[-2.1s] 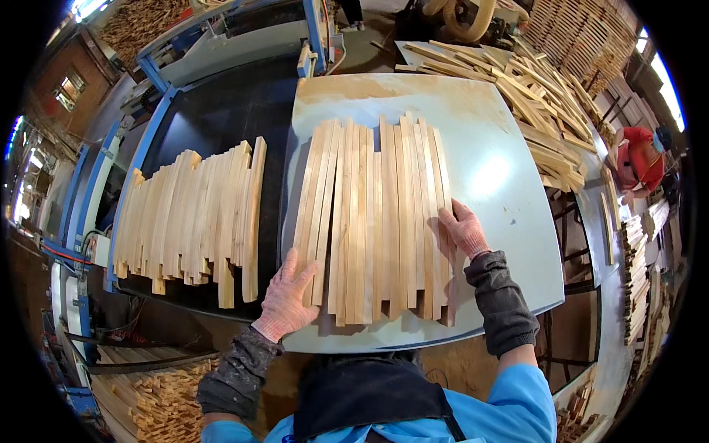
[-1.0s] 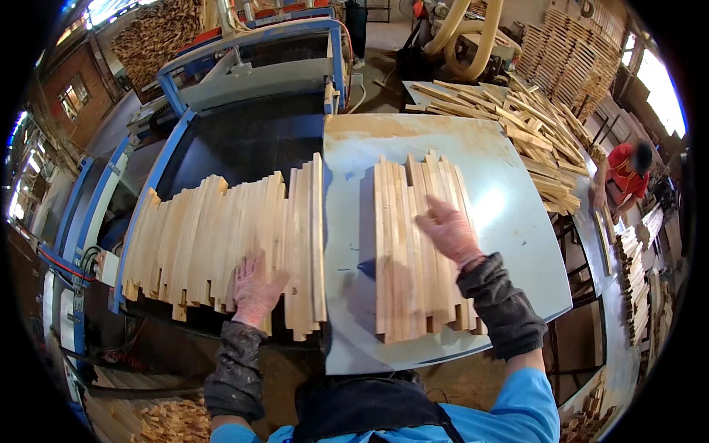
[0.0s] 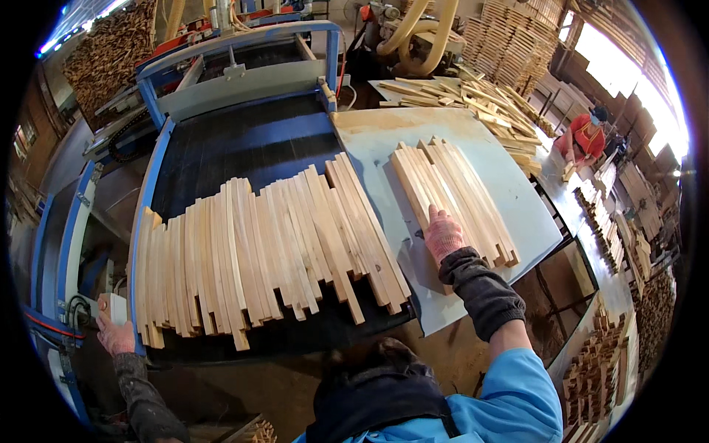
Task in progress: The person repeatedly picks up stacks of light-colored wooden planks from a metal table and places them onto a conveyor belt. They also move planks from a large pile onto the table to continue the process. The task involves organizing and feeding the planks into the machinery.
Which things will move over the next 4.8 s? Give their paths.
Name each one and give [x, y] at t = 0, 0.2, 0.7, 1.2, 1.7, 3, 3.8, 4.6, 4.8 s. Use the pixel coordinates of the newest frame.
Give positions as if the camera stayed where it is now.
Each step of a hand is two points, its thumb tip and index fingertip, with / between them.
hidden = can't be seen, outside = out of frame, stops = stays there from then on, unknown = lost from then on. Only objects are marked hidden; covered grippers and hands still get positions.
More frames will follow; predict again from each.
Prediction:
small bunch of orange-toned planks: hidden hidden hidden hidden hidden [620, 234] [620, 237] [636, 262] [648, 281]
left hand: [126, 323]/[99, 309] [125, 313]/[100, 301] [340, 351]/[350, 342] [466, 373]/[467, 371] [540, 336]/[535, 336] [581, 260]/[576, 261] [595, 252]/[593, 254] [590, 253]/[585, 256] [592, 260]/[586, 263]
right hand: [435, 225]/[435, 210] [432, 232]/[439, 211] [421, 294]/[425, 272] [478, 354]/[473, 336] [547, 343]/[542, 339] [595, 261]/[596, 265] [610, 247]/[613, 250] [625, 266]/[622, 278] [635, 283]/[636, 299]

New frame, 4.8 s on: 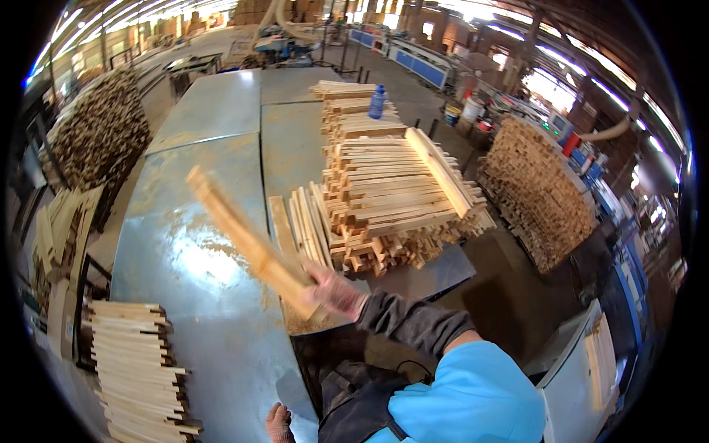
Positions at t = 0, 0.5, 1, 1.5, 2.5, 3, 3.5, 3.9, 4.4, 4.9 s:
small bunch of orange-toned planks: [253, 244] [407, 167] [421, 172] [414, 167] stops
small bunch of tan planks: [124, 313] [124, 313] [124, 313] [124, 313] [119, 304] [143, 303] [192, 315] [207, 323] [224, 372] outside
left hand: [280, 409]/[281, 407] [297, 397]/[298, 395] [315, 395]/[314, 393] [246, 394]/[243, 396] [242, 404]/[240, 413] [231, 373]/[236, 376] [231, 334]/[236, 335] [240, 349]/[244, 351] [268, 370]/[266, 370] [284, 439]/outside
right hand: [303, 293]/[299, 254] [424, 199]/[432, 180] [454, 194]/[454, 179] [262, 207]/[255, 194] [162, 311]/[153, 287] [194, 321]/[186, 298] [237, 338]/[233, 327] [259, 338]/[252, 323] [291, 393]/[273, 370] [314, 428]/[284, 428]

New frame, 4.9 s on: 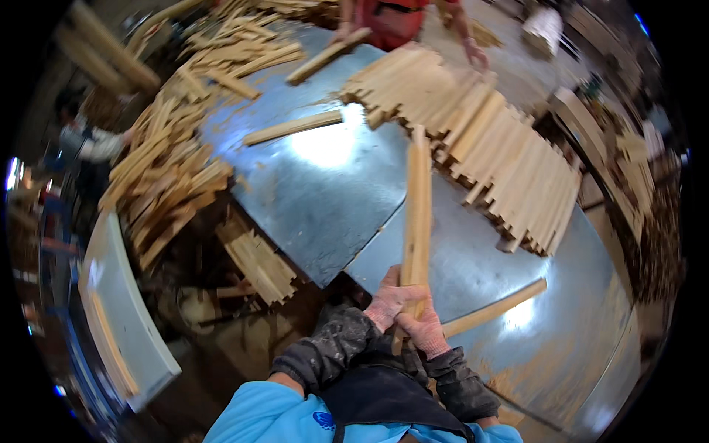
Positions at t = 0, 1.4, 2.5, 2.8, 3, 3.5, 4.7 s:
small bunch of tan planks: [417, 227] [249, 274] hidden hidden hidden hidden hidden
single tan plank: [493, 309] [493, 309] [500, 315] [492, 382] [486, 430] [478, 412] hidden
wide batch of pale planks: [526, 183] [526, 183] [526, 183] [526, 183] [526, 183] [526, 183] [520, 196]
left hand: [422, 287]/[416, 271] [258, 290]/[255, 286] [431, 276]/[430, 270] [412, 281]/[412, 278] [409, 282]/[409, 282] [405, 287]/[402, 286] [465, 211]/[467, 191]
right hand: [399, 314]/[417, 285] [325, 341]/[341, 330] [484, 321]/[483, 323] [477, 376]/[472, 382] [466, 417]/[464, 423] [472, 410]/[475, 422] [555, 226]/[560, 235]

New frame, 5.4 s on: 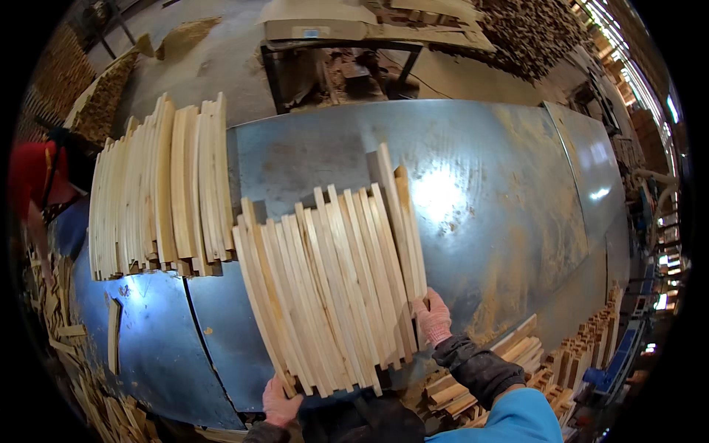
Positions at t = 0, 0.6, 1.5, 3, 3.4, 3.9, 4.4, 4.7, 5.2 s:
wide batch of pale planks: [330, 288] [334, 312] [251, 442] hidden hidden hidden hidden hidden hidden
left hand: [300, 396]/[285, 370] [278, 339]/[267, 323] outside/[227, 424] unknown
right hand: [417, 296]/[421, 293] [405, 293]/[412, 274] [338, 377]/[328, 347] outside outside unknown

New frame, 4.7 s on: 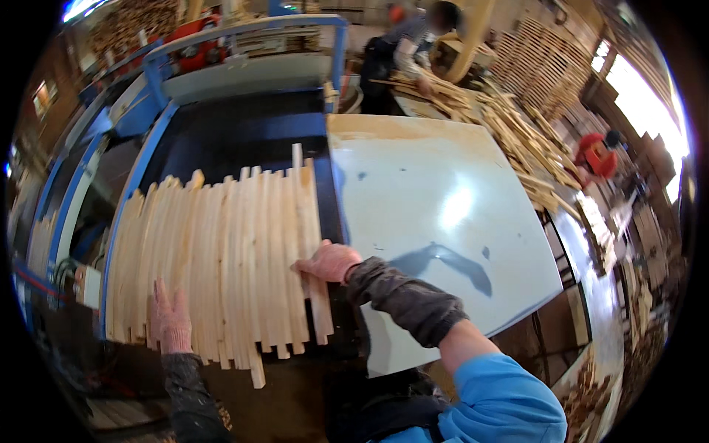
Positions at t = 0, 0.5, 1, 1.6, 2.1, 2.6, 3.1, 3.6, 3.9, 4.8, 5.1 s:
wide batch of pale planks: [266, 264] [294, 251] stops
batch of mixed pale planks: [607, 252] [607, 252] [607, 252] [607, 252] [607, 252] [607, 252] [607, 256] [606, 255] [607, 258] [597, 297] [597, 299]
small bunch of long pale planks: hidden hidden hidden hidden hidden [599, 250] [599, 250] [598, 252] [599, 256] [589, 297] [590, 295]
left hand: [178, 293]/[159, 281] [407, 328]/[407, 313] [537, 364]/[534, 361] [554, 335]/[554, 335] [585, 294]/[580, 295] [591, 256]/[584, 251] [589, 243]/[583, 236] [594, 245]/[589, 235] [597, 250]/[593, 240] [580, 296]/[578, 281] [582, 304]/[582, 293]
right hand: [298, 272]/[310, 258] [410, 366]/[405, 356] [538, 372]/[525, 369] [569, 351]/[568, 353] [585, 317]/[583, 319] [599, 294]/[594, 301] [603, 276]/[601, 282] [606, 274]/[604, 280] [606, 275]/[604, 282] [591, 322]/[591, 332] [585, 316]/[589, 317]

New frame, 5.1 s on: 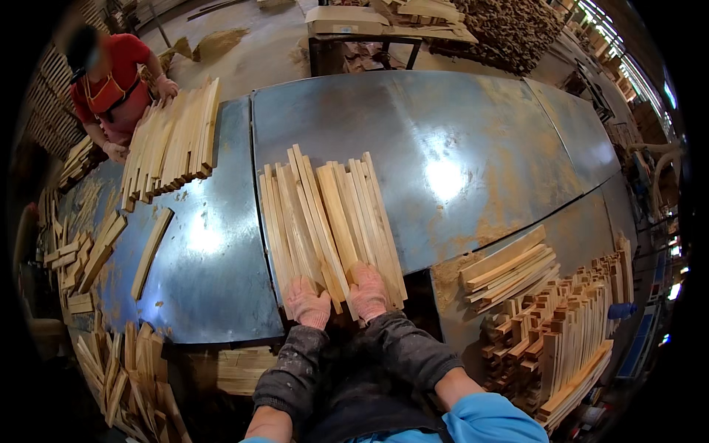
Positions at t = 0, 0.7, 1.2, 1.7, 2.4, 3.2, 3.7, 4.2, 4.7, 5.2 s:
small bunch of long pale planks: [316, 227] [324, 236] [322, 236] [329, 264] [314, 288] [250, 429] [246, 409] [260, 401] [233, 399] hidden
left hand: [326, 294]/[302, 276] [313, 286]/[318, 285] [317, 274]/[310, 267] [331, 312]/[320, 291] [356, 335]/[313, 315] [292, 430]/[276, 428] [276, 407]/[272, 407] [270, 404]/[271, 401] [260, 333]/[247, 323] [293, 263]/[268, 254]
right hand: [354, 284]/[361, 261] [345, 259]/[351, 245] [341, 262]/[348, 253] [345, 281]/[347, 276] [340, 311]/[337, 303] [286, 424]/[273, 406] [285, 409]/[277, 393] [309, 405]/[309, 390] [352, 303]/[359, 276] [388, 242]/[403, 220]

